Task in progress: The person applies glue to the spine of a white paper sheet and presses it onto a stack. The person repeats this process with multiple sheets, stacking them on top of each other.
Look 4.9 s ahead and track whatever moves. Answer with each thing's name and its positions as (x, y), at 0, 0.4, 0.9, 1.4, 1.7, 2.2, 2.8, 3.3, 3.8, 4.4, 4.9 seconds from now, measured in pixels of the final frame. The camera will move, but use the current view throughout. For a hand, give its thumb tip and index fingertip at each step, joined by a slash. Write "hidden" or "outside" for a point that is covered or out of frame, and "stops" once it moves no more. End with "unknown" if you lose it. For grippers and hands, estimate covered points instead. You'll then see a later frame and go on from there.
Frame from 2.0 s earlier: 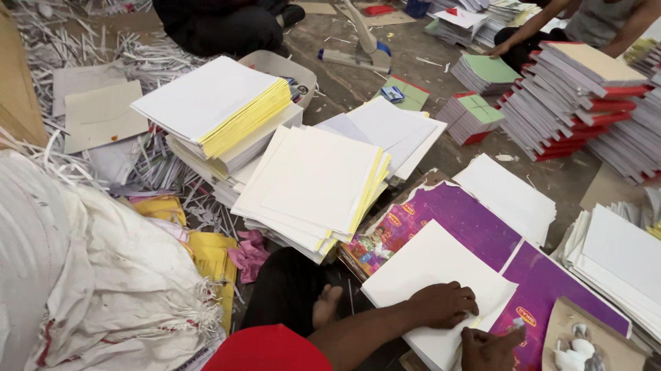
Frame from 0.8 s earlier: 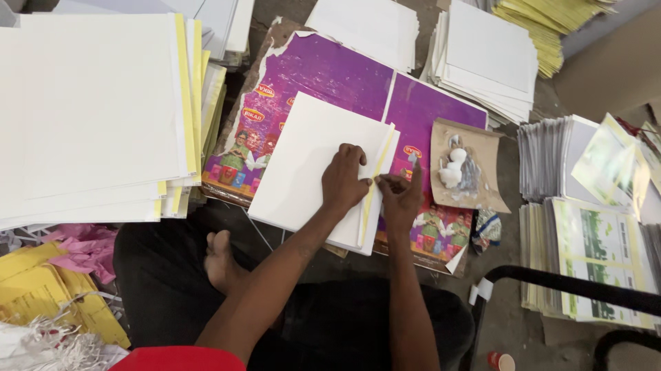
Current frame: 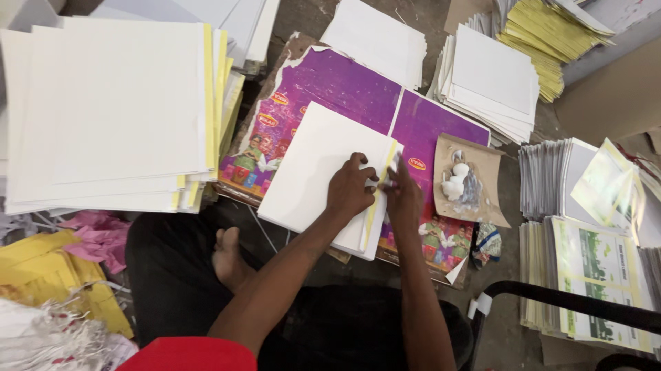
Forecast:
white paper sheet with yellow spine: (329, 177) (329, 179) (340, 186) (330, 178) (331, 186) (343, 204) (342, 184) (330, 174) (203, 62) (135, 120) (135, 120)
left hand: (372, 193)/(373, 183) (367, 186)/(370, 177) (369, 187)/(377, 181) (361, 189)/(368, 177) (358, 189)/(366, 177) (363, 185)/(367, 168) (308, 169)/(291, 155) (299, 165)/(281, 151) (118, 94)/(104, 80) (325, 185)/(333, 159) (376, 175)/(383, 164)
right hand: (386, 186)/(402, 155) (366, 240)/(383, 212) (370, 227)/(377, 200) (390, 155)/(402, 127) (378, 181)/(387, 155) (364, 244)/(382, 221) (392, 258)/(427, 243) (382, 251)/(407, 234) (390, 257)/(420, 239) (425, 237)/(424, 210) (434, 173)/(425, 145)

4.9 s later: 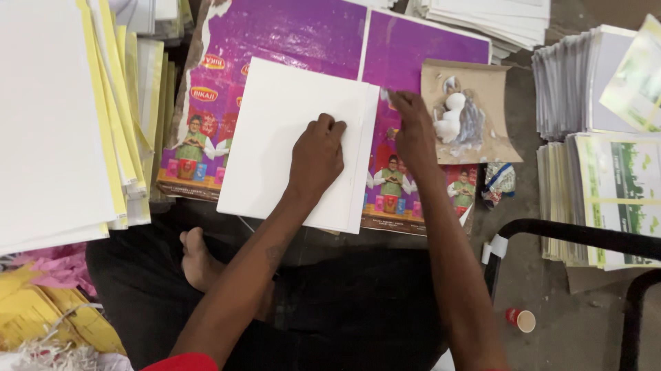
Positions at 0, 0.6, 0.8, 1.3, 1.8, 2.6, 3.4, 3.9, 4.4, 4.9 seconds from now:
left hand: (335, 142)/(341, 127) (329, 148)/(337, 129) (330, 143)/(337, 128) (363, 157)/(335, 129) (356, 156)/(336, 134) (371, 169)/(337, 158) (357, 164)/(337, 160) (349, 161)/(340, 162) (356, 160)/(337, 162) (349, 155)/(338, 158)
right hand: (406, 125)/(389, 93) (395, 155)/(363, 139) (386, 207)/(356, 186) (392, 249)/(369, 226) (397, 247)/(382, 213) (396, 220)/(400, 193) (399, 228)/(405, 204) (394, 220)/(412, 194) (362, 185)/(382, 157) (364, 180)/(390, 156)

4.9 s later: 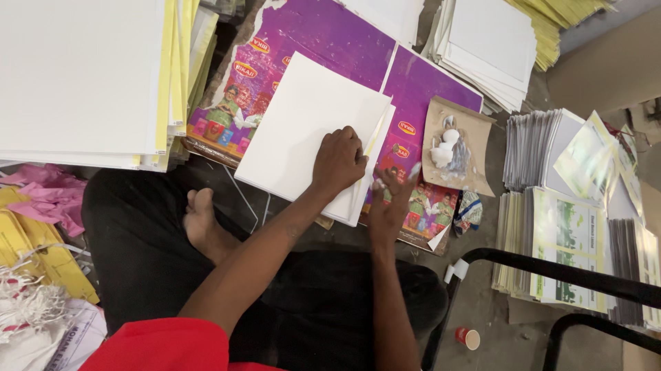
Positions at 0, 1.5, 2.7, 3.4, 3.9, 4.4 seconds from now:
white paper sheet with yellow spine: (314, 137) (315, 146) (320, 143) (306, 146) (128, 33) (46, 58)
left hand: (365, 160)/(355, 159) (362, 165)/(362, 156) (364, 149)/(364, 151) (275, 136)/(246, 105) (79, 28)/outside (137, 164)/(107, 137)
right hand: (375, 184)/(404, 167) (347, 218)/(399, 198) (346, 234)/(366, 208) (365, 254)/(399, 236) (366, 247)/(403, 232) (461, 196)/(465, 170)

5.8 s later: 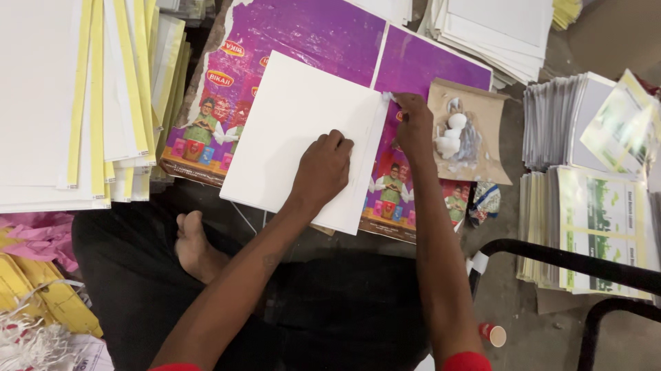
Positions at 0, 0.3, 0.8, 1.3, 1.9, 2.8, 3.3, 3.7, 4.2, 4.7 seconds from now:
left hand: (345, 158)/(348, 146) (343, 159)/(348, 147) (339, 159)/(344, 147) (337, 159)/(343, 147) (356, 166)/(343, 145) stops
right hand: (407, 118)/(394, 95) (401, 134)/(385, 115) (377, 235)/(355, 215) (389, 165)/(374, 140) (379, 265)/(353, 242) (395, 238)/(405, 216) (362, 154)/(415, 117) (374, 99)/(419, 56) (357, 187)/(401, 154) (340, 232)/(388, 200)

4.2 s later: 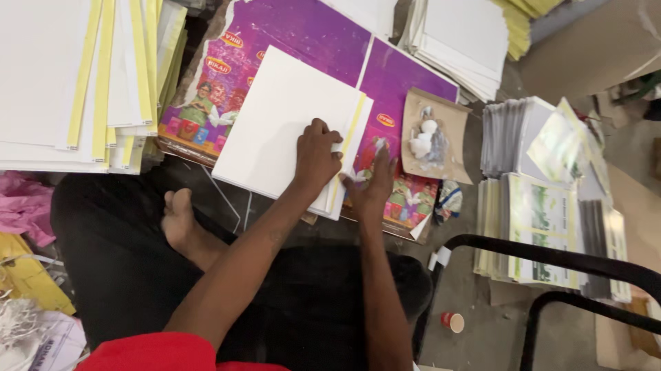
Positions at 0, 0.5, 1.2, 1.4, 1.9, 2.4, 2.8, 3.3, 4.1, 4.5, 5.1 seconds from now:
white paper sheet with yellow spine: (291, 131) (288, 135) (292, 134) (259, 120) (20, 33) outside stops
left hand: (340, 157)/(339, 142) (338, 158)/(339, 145) (276, 133)/(231, 99) (248, 113)/(214, 69) outside (331, 145)/(338, 128) (330, 150)/(336, 139) (324, 154)/(335, 137) (358, 173)/(333, 142) (342, 161)/(329, 143) (341, 160)/(330, 146)
right hand: (341, 177)/(382, 147) (324, 216)/(370, 186) (360, 215)/(409, 206) (361, 214)/(402, 203) (360, 212)/(398, 199) (368, 192)/(385, 168) (373, 120)/(376, 99) (361, 163)/(355, 140) (346, 238)/(358, 212) (359, 231)/(373, 206) (346, 158)/(395, 126)

